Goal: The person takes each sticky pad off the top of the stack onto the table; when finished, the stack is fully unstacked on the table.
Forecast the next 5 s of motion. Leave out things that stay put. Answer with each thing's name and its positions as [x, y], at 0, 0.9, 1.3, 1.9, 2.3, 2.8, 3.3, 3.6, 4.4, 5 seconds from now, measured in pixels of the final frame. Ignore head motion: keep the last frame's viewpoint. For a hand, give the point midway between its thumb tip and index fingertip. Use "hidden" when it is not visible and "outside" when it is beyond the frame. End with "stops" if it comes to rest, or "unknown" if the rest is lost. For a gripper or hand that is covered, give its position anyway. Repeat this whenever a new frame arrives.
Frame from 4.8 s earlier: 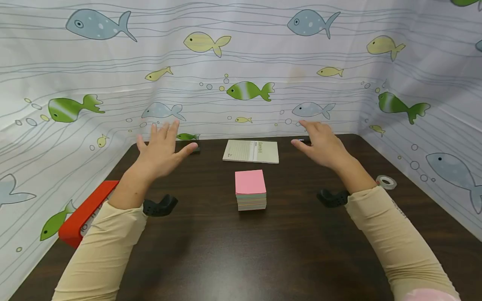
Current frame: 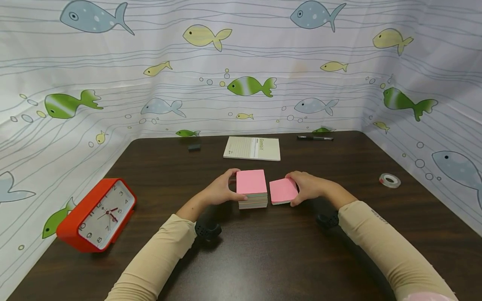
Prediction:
pink sticky note pad: [252, 181] [252, 181] [252, 181] [252, 181] [252, 181] [251, 184] [251, 183] [252, 184] [263, 185] [275, 185]
right hand: [285, 192] [279, 189] [275, 188] [264, 184] [255, 182] [250, 184] [251, 185] [252, 185] [263, 187] [276, 188]

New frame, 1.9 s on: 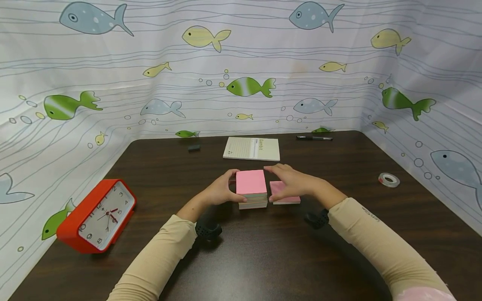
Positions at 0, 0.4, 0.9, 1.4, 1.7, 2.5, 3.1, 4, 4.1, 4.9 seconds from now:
pink sticky note pad: [252, 181] [252, 181] [251, 183] [251, 182] [252, 183] [263, 184] [275, 185] [296, 186] [298, 187] [311, 187]
right hand: [264, 184] [255, 182] [250, 184] [251, 185] [252, 185] [263, 187] [275, 188] [295, 188] [297, 188] [312, 188]

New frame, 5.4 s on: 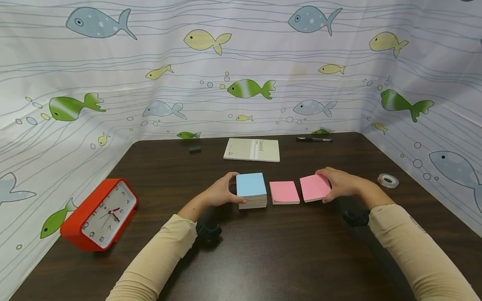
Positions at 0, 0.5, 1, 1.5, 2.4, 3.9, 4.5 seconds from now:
blue sticky note pad: [251, 185] [251, 185] [251, 185] [251, 185] [251, 183] [260, 183] [272, 181]
right hand: [317, 189] [317, 189] [312, 184] [300, 184] [253, 184] [261, 186] [272, 183]

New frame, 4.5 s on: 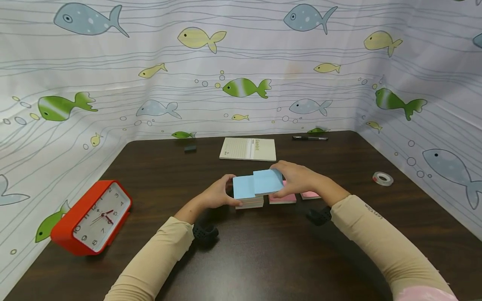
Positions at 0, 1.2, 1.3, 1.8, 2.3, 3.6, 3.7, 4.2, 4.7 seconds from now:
blue sticky note pad: [268, 181] [298, 179] [300, 179] [314, 179] [324, 180] [340, 184] stops
right hand: [268, 183] [299, 180] [301, 180] [315, 180] [326, 182] [345, 186] [344, 185] [342, 182] [321, 178]

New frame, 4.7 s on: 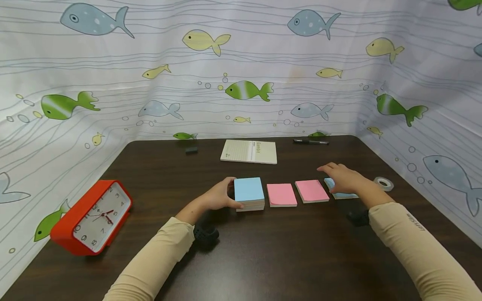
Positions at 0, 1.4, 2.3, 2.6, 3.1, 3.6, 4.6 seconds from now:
blue sticky note pad: [249, 189] [249, 189] [249, 189] [250, 188] [256, 190] [260, 197] [257, 229]
right hand: [322, 182] [252, 189] [248, 191] [250, 191] [255, 193] [260, 198] [257, 231]

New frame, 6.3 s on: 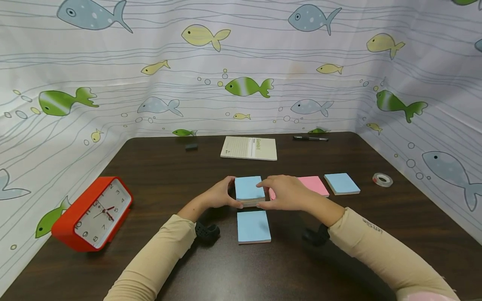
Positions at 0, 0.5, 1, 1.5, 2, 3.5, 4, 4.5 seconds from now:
blue sticky note pad: [249, 187] [249, 187] [249, 187] [250, 187] [250, 186] [269, 192] [283, 207] [286, 219]
right hand: [254, 198] [256, 185] [249, 185] [248, 188] [250, 190] [272, 197] [285, 211] [288, 222]

